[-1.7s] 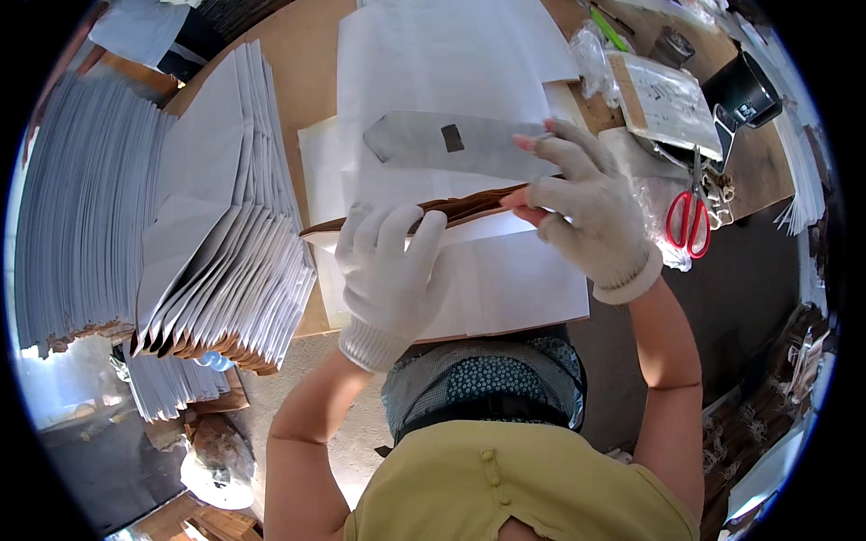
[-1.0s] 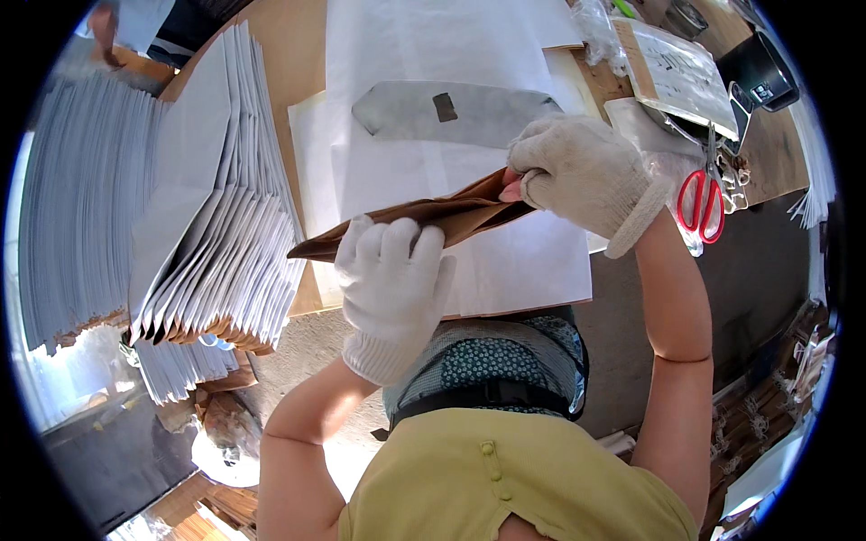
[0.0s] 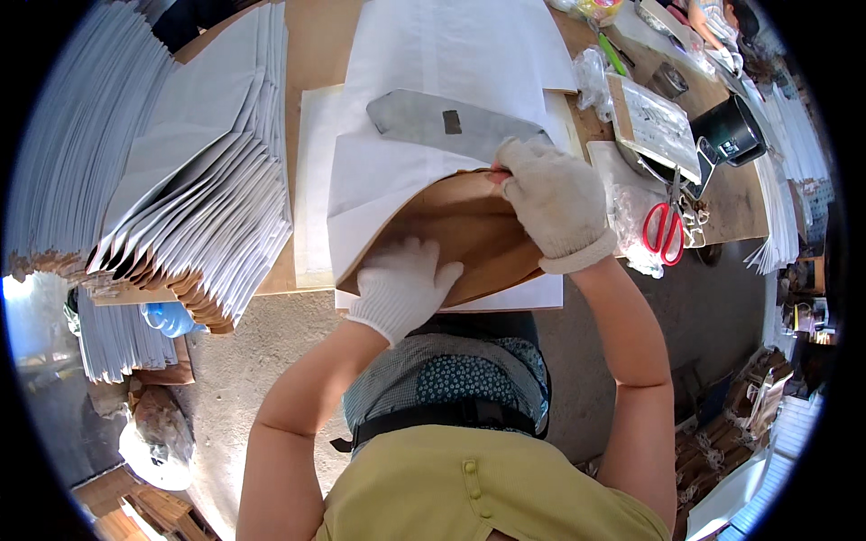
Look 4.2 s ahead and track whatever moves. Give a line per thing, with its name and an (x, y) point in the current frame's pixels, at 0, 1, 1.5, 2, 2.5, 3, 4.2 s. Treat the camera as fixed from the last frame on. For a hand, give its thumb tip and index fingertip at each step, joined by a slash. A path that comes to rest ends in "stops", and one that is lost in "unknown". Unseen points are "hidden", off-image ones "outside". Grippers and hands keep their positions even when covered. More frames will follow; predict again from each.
white paper bag with brown lining: (447, 156) (432, 143) (460, 131) (439, 149) (424, 167) (440, 157) (446, 110)
left hand: (455, 274)/(427, 254) (492, 212)/(475, 202) (525, 295)/(523, 288) (322, 235)/(317, 213) (341, 252)/(344, 240) (355, 187)/(335, 189) (431, 183)/(437, 146)
right hand: (496, 177)/(506, 166) (477, 356)/(474, 338) (470, 294)/(462, 272) (565, 232)/(556, 211) (552, 249)/(549, 222) (557, 183)/(558, 188) (540, 157)/(543, 142)

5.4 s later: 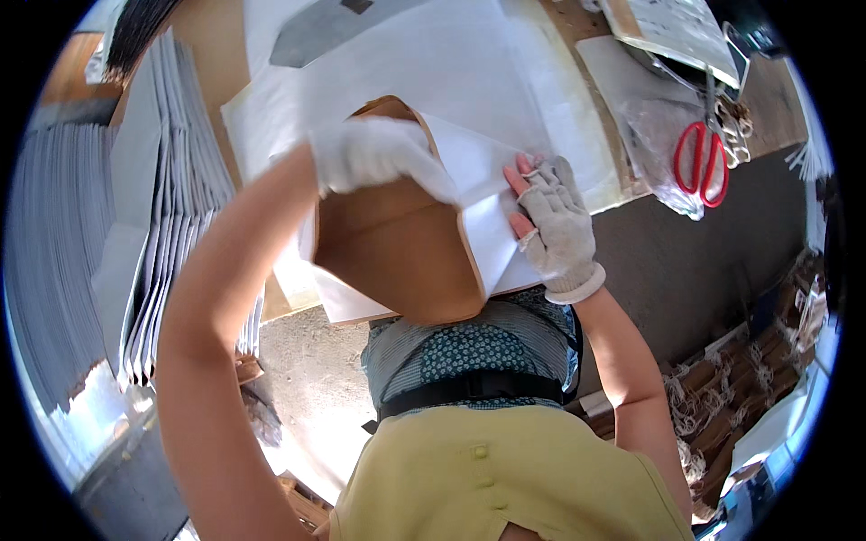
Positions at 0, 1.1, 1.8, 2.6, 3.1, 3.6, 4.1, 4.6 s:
gray metal template plate: (349, 16) (349, 16) (349, 16) (349, 16) (349, 16) (380, 3) (454, 94) (379, 223)
white paper bag with brown lining: (406, 149) (378, 156) (356, 159) (370, 161) (374, 154) (378, 82) (359, 135) (368, 153)
left hand: (445, 182)/(442, 174) (324, 212)/(316, 181) (273, 216)/(313, 182) (337, 208)/(326, 169) (394, 188)/(354, 146) (395, 230)/(352, 189) (369, 253)/(334, 219) (339, 269)/(328, 253)
right hand: (510, 212)/(509, 168) (428, 165)/(410, 125) (413, 209)/(397, 194) (447, 187)/(417, 148) (455, 312)/(421, 298) outside (607, 86)/(600, 59) (542, 160)/(550, 140)

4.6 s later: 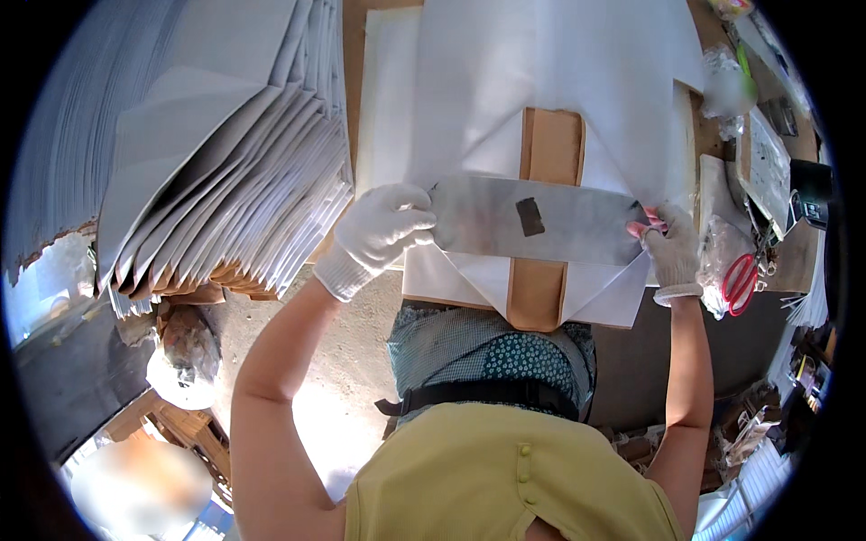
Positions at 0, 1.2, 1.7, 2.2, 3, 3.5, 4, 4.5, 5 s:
gray metal template plate: (534, 219) (561, 192) hidden hidden (535, 208) (552, 186) (616, 115) (573, 71) (573, 71)
white paper bag with brown lining: (544, 149) (559, 149) (589, 71) (588, 67) (588, 80) (557, 73) (537, 126) (189, 62) (214, 47)
white paper bag with brown lining: (440, 284) (440, 284) (440, 284) (440, 284) (440, 284) (440, 284) (440, 284) (440, 284) (574, 123)
left hand: (430, 236)/(435, 216) (480, 211)/(487, 153) (485, 189)/(492, 172) (502, 225)/(503, 195) (464, 137)/(458, 137) (418, 164)/(429, 174) (395, 92)/(396, 75) (94, 183)/(109, 183) (355, 237)/(372, 211)
right hand: (639, 227)/(649, 214) (598, 253)/(611, 198) (580, 244)/(593, 183) (545, 215)/(538, 178) (616, 239)/(625, 213) (645, 214)/(642, 216) (685, 194)/(678, 186) (682, 194)/(692, 167) (627, 323)/(630, 288)

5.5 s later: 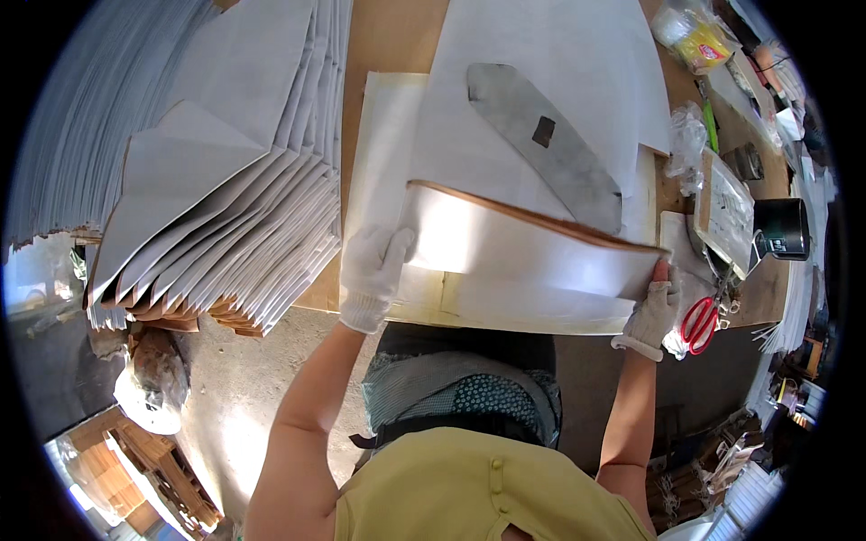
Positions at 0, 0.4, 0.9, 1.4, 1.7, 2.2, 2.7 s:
white paper bag with brown lining: (534, 176) (528, 170) (517, 166) (553, 172) (574, 175) (593, 218) (597, 220)
left hand: (410, 231)/(404, 246) (411, 222)/(400, 235) (487, 241)/(477, 208) (455, 220)/(457, 193) (508, 180)/(523, 153) (503, 292)/(532, 269) (506, 349)/(508, 326)
right hand: (664, 269)/(657, 256) (628, 253)/(626, 246) (594, 233)/(609, 208) (604, 246)/(618, 219) (634, 219)/(645, 203) (608, 242)/(607, 245) (611, 237)/(615, 236)

